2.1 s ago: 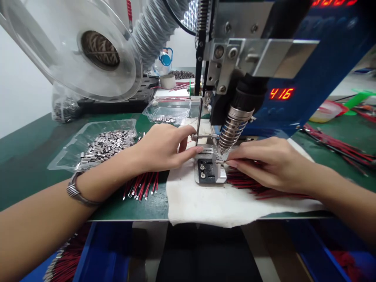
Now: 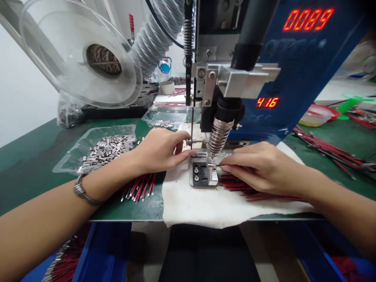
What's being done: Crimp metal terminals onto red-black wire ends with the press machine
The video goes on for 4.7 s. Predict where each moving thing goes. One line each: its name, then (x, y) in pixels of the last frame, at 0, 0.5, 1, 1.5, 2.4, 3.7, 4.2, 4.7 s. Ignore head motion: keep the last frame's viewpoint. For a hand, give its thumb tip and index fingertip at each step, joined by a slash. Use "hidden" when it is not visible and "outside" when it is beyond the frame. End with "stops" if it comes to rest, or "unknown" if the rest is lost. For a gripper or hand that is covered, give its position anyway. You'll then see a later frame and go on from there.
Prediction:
left hand: (195, 152)/(179, 151) (189, 142)/(179, 154) stops
right hand: (227, 169)/(225, 173) (228, 168)/(225, 172) (228, 166)/(223, 168) (225, 168)/(221, 168) (227, 162)/(224, 167) (230, 160)/(223, 162) (230, 160)/(224, 163) (231, 163)/(225, 165)

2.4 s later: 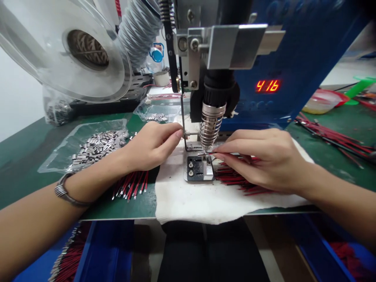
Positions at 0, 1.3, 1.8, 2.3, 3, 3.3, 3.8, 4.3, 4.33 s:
red-black wire: (213, 154) (215, 152) (215, 152) (216, 155) (216, 158) (246, 165) (276, 228) (128, 142) (129, 141)
left hand: (185, 134)/(172, 150) (184, 135)/(173, 150) (184, 135)/(172, 150) (184, 134)/(173, 150) (181, 138)/(171, 147) (167, 138)/(160, 144) (293, 239)/(295, 253) (133, 157)/(113, 178) (132, 156)/(114, 176)
right hand: (222, 155)/(219, 161) (225, 153)/(218, 155) (225, 153)/(218, 157) (227, 156)/(220, 158) (225, 159)/(223, 160) (247, 172)/(260, 178) (284, 225)/(322, 240) (241, 208)/(273, 211) (241, 209)/(272, 211)

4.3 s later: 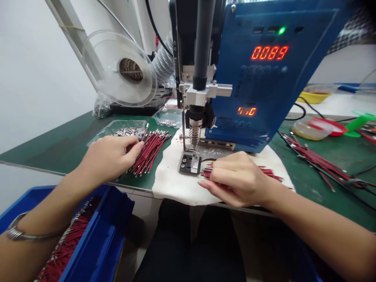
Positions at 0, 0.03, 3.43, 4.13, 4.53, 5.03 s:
left hand: (145, 145)/(131, 157) (145, 145)/(131, 156) (114, 121)/(114, 130) (133, 131)/(128, 132) (132, 135)/(130, 136) (133, 136)/(129, 136)
right hand: (202, 183)/(225, 192) (202, 184)/(224, 192) (218, 169)/(221, 171) (214, 165)/(211, 166) (210, 165)/(210, 167) (210, 164)/(208, 167)

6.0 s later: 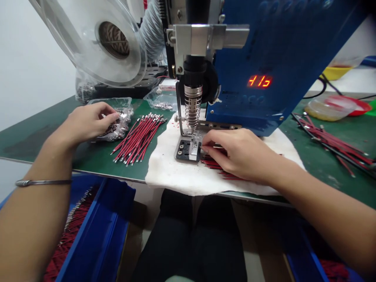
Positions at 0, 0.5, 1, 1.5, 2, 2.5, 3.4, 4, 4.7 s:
red-black wire: hidden hidden hidden hidden hidden hidden (202, 152) (203, 146) (206, 143)
small metal terminal: hidden hidden hidden hidden hidden hidden hidden (106, 104) (133, 136)
right hand: (207, 148)/(205, 149) (207, 147)/(205, 149) (208, 150)/(206, 151) (208, 154)/(206, 155) (208, 156)/(205, 157) (208, 156)/(207, 160) (207, 155)/(209, 159) (207, 147)/(209, 151) (213, 143)/(206, 145)

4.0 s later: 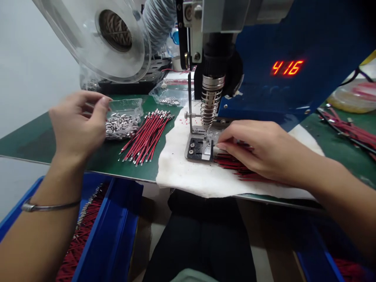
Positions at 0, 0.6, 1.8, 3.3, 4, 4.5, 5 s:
red-black wire: (217, 144) (221, 142) (211, 138) stops
small metal terminal: (110, 100) (141, 135) (191, 140) (202, 137) stops
left hand: (108, 100)/(109, 98) (140, 136)/(139, 134) (192, 148)/(184, 151) (202, 137)/(198, 150) stops
right hand: (222, 146)/(223, 150) (230, 141)/(221, 144) (218, 139)/(213, 143) (213, 139)/(211, 141) stops

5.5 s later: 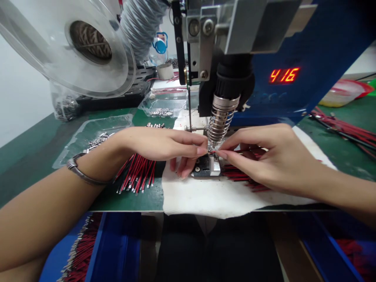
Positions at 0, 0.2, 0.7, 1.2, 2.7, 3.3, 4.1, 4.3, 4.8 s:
left hand: (208, 156)/(206, 165) (210, 154)/(207, 165) (209, 153)/(207, 164) (210, 153)/(197, 167) (209, 155)/(204, 168) (211, 153)/(206, 165) (211, 154)/(196, 170) (211, 154)/(193, 173) (211, 159)/(196, 174)

